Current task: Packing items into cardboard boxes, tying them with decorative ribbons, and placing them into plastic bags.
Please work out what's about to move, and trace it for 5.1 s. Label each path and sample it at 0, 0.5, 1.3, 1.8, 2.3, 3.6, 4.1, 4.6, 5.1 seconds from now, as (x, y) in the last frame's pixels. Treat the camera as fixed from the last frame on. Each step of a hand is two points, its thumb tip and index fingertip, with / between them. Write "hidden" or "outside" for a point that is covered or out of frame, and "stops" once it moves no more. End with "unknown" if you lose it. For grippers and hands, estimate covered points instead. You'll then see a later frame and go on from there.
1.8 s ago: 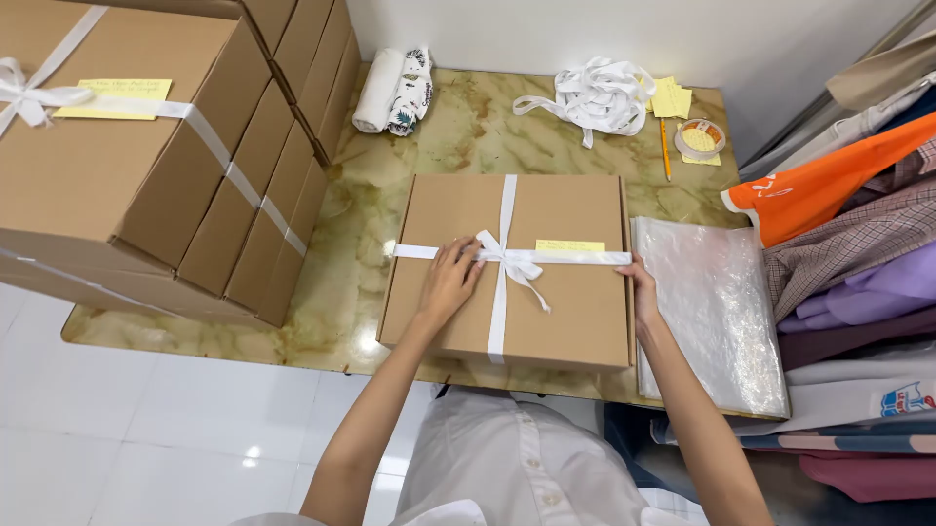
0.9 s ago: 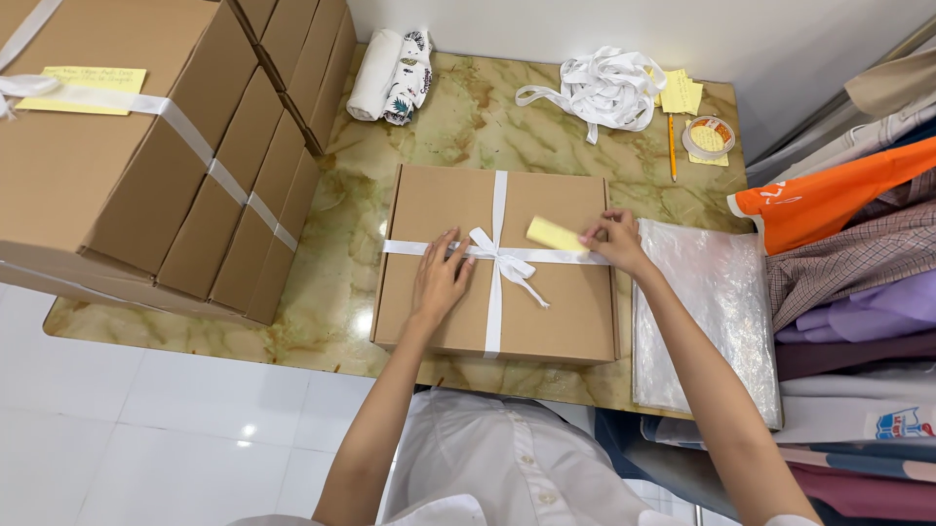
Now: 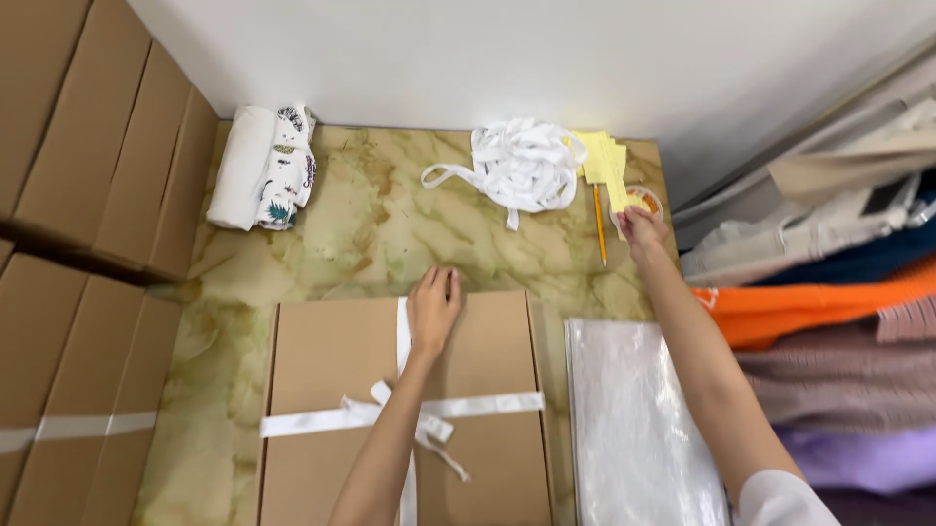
yellow paper note: (616, 190) (599, 163) stops
long white ribbon: (414, 415) (414, 415) (401, 417) (402, 418) (404, 414) (387, 405) (396, 384) (380, 350) (397, 420)
left hand: (455, 274)/(454, 273) (454, 282)/(452, 279) (374, 415)/(355, 422) (368, 404)/(363, 403) (385, 414)/(385, 413) (380, 426)/(359, 407) (369, 406)/(360, 399) (270, 370)/(248, 379) (267, 453)/(255, 467)
right hand: (624, 204)/(630, 204) (627, 219)/(624, 214) (407, 410)/(415, 408) (435, 426)/(422, 423) (409, 442)/(406, 436) (401, 336)/(399, 342) (472, 375)/(479, 366) (524, 328)/(535, 355) (544, 382)/(544, 399)

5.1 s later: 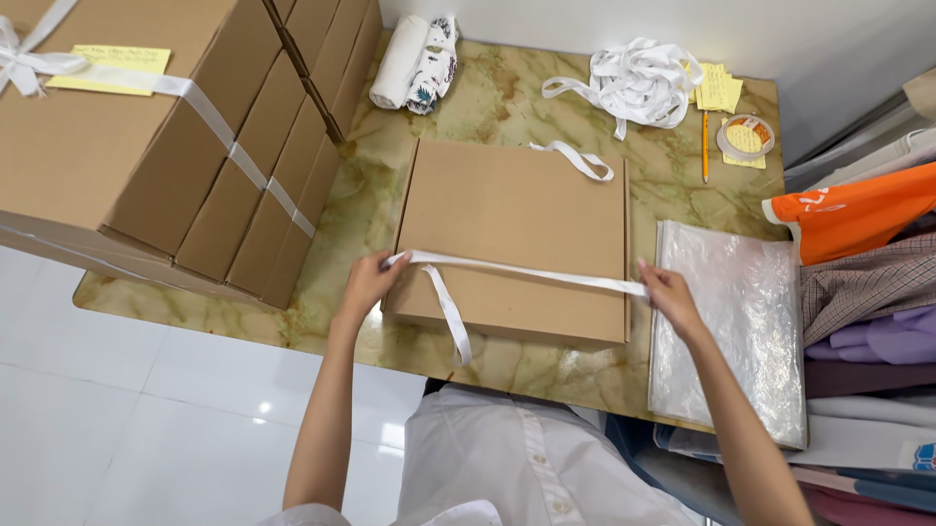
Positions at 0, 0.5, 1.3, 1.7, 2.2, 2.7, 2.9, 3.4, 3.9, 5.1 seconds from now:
long white ribbon: (505, 269) (486, 339) (483, 357) (476, 348) (456, 371) (465, 363) (475, 372) (455, 388) (446, 349) (465, 328)
left hand: (407, 259)/(394, 274) (407, 328)/(383, 333) (486, 361)/(478, 360) (466, 368)/(468, 368) (435, 379)/(443, 371) (466, 339)/(474, 349) (501, 346)/(491, 344) (460, 391)/(443, 404) (441, 318)/(445, 320) (471, 308)/(484, 323)
right hand: (638, 264)/(635, 283) (647, 328)/(651, 327) (453, 397)/(448, 386) (485, 361)/(502, 334) (463, 321)/(452, 328) (480, 366)/(471, 363) (467, 386)/(461, 381) (501, 306)/(501, 307) (478, 340)/(476, 337) (442, 394)/(439, 395)

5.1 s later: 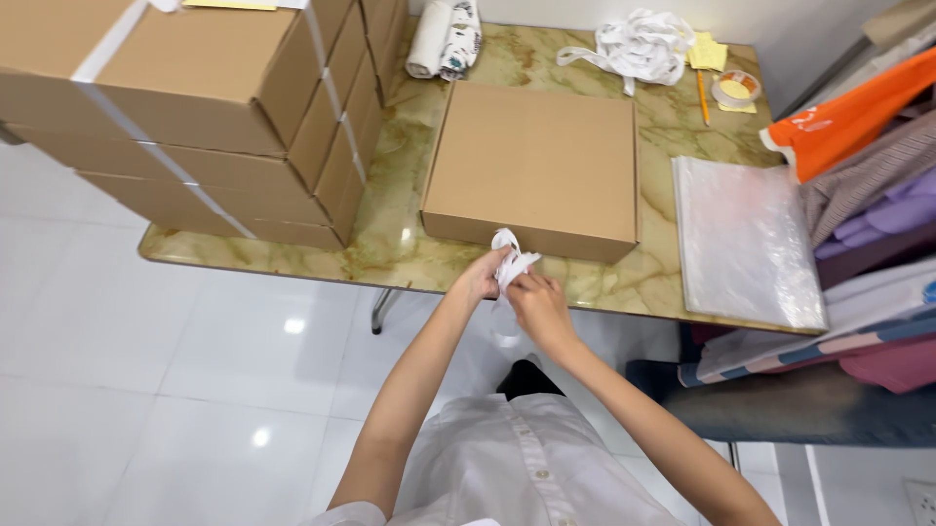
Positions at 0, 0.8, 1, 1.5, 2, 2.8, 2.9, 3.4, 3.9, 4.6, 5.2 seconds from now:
brown cardboard mailer box: (534, 167) (534, 167) (534, 167) (534, 167) (534, 167) (534, 167) (534, 167) (536, 154) (532, 171) (553, 167) (547, 84)
long white ribbon: (510, 263) (587, 204) (627, 151) (662, 32) (661, 19) (655, 33) stops
left hand: (514, 245)/(525, 261) (602, 172)/(597, 178) (658, 107)/(644, 127) (573, 89)/(570, 98) (576, 80)/(581, 86) (488, 119)/(491, 122) (463, 140)/(457, 133) (443, 145)/(436, 183) (424, 199)/(418, 220) (425, 171)/(428, 185) (439, 18)/(413, 14)
right hand: (509, 298)/(506, 300) (559, 208)/(573, 148) (616, 158)/(621, 141) (659, 26)/(672, 29) (670, 35)/(691, 8) (654, 132)/(665, 115) (637, 167)/(663, 157) (641, 184)/(632, 214) (626, 205)/(623, 240) (677, 169)/(676, 196) outside

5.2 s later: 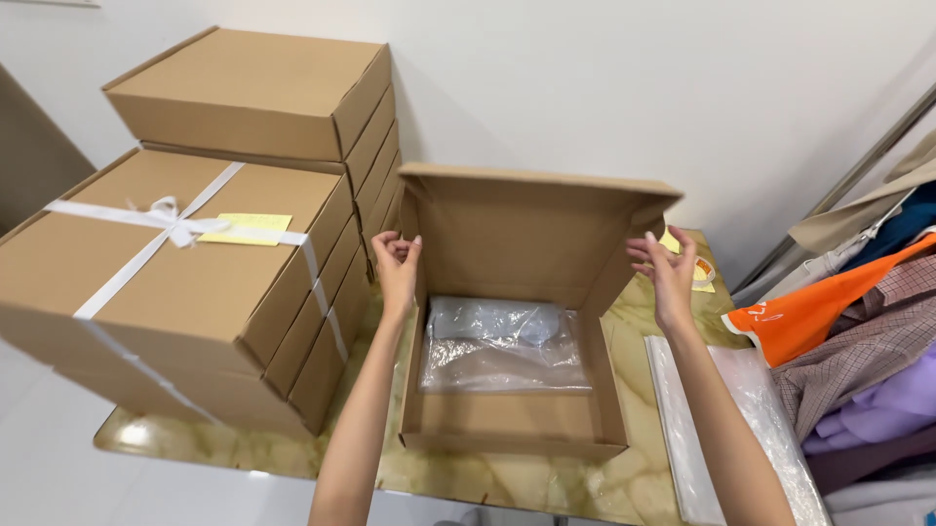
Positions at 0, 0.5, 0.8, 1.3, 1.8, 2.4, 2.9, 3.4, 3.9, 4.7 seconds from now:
clear plastic bag with rolled light blue garment: (502, 343) (502, 343) (502, 343) (502, 339) (506, 349) (467, 291) (390, 301) (375, 326) (354, 342) (354, 342)
left hand: (418, 240)/(396, 235) (434, 246)/(421, 242) (429, 244)/(425, 237) (463, 332)/(445, 312) (460, 344)/(434, 343) (409, 310)/(396, 323) (364, 341)/(370, 341) (349, 329)/(344, 301) (424, 286)/(421, 299) (449, 247)/(429, 263)
right hand: (651, 234)/(670, 227) (602, 271)/(610, 269) (608, 274)/(610, 270) (550, 352)/(566, 335) (554, 362)/(575, 364) (520, 241)/(510, 245) (423, 227)/(417, 241) (472, 268)/(464, 272) (492, 299)/(484, 299) (603, 258)/(605, 270)

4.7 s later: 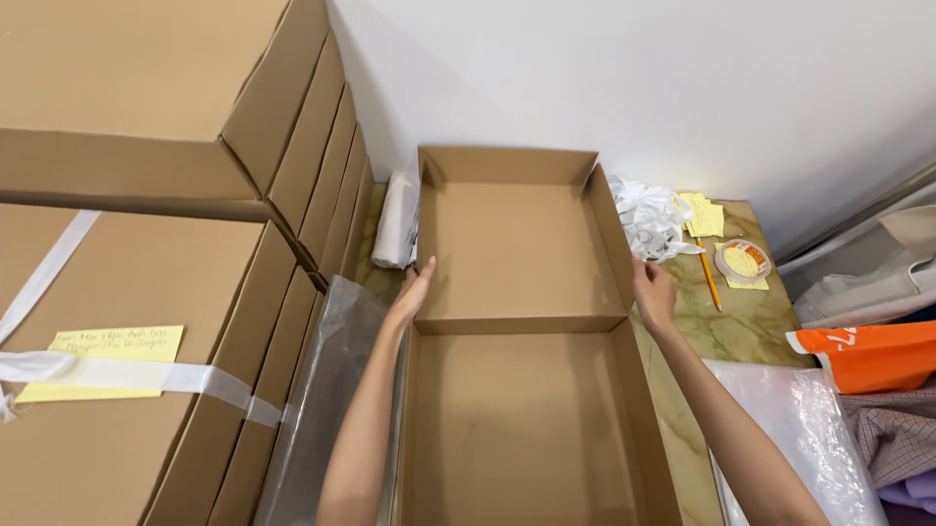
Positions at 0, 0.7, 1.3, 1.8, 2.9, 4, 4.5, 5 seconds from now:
brown cardboard mailer box: (526, 339) (532, 366) (544, 401) (544, 415) (540, 405) (535, 394) (535, 385) (538, 370)
left hand: (435, 256)/(410, 267) (424, 349)/(416, 314) (430, 299)/(427, 289) (431, 381)/(424, 354) (401, 423)/(407, 401) (421, 449)/(404, 454) (424, 448)/(393, 456) (412, 454)/(404, 445)
right hand: (630, 254)/(630, 264) (693, 305)/(659, 310) (638, 355)/(650, 320) (655, 399)/(660, 364) (701, 460)/(692, 423) (658, 466)/(660, 466) (663, 469)/(660, 466) (481, 491)/(452, 457)

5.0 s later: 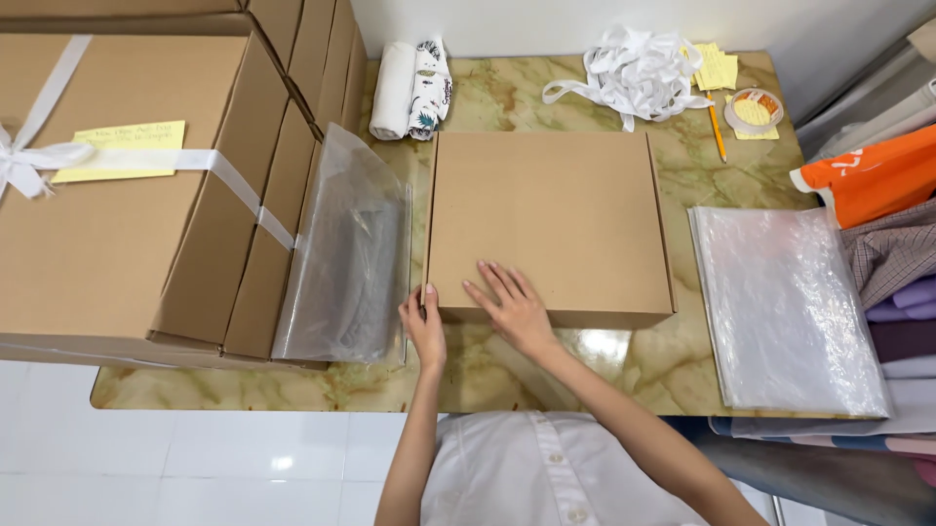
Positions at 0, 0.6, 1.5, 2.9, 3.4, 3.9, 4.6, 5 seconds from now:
brown cardboard mailer box: (547, 228) (543, 220) outside outside outside outside outside hidden
left hand: (429, 285)/(423, 287) (444, 272)/(432, 285) (337, 24)/(261, 5) outside outside outside (521, 128)/(515, 112) (519, 131)/(514, 113)
right hand: (495, 322)/(465, 286) (668, 258)/(671, 275) outside/(592, 12) outside outside outside (561, 124)/(561, 107) (651, 61)/(673, 40)

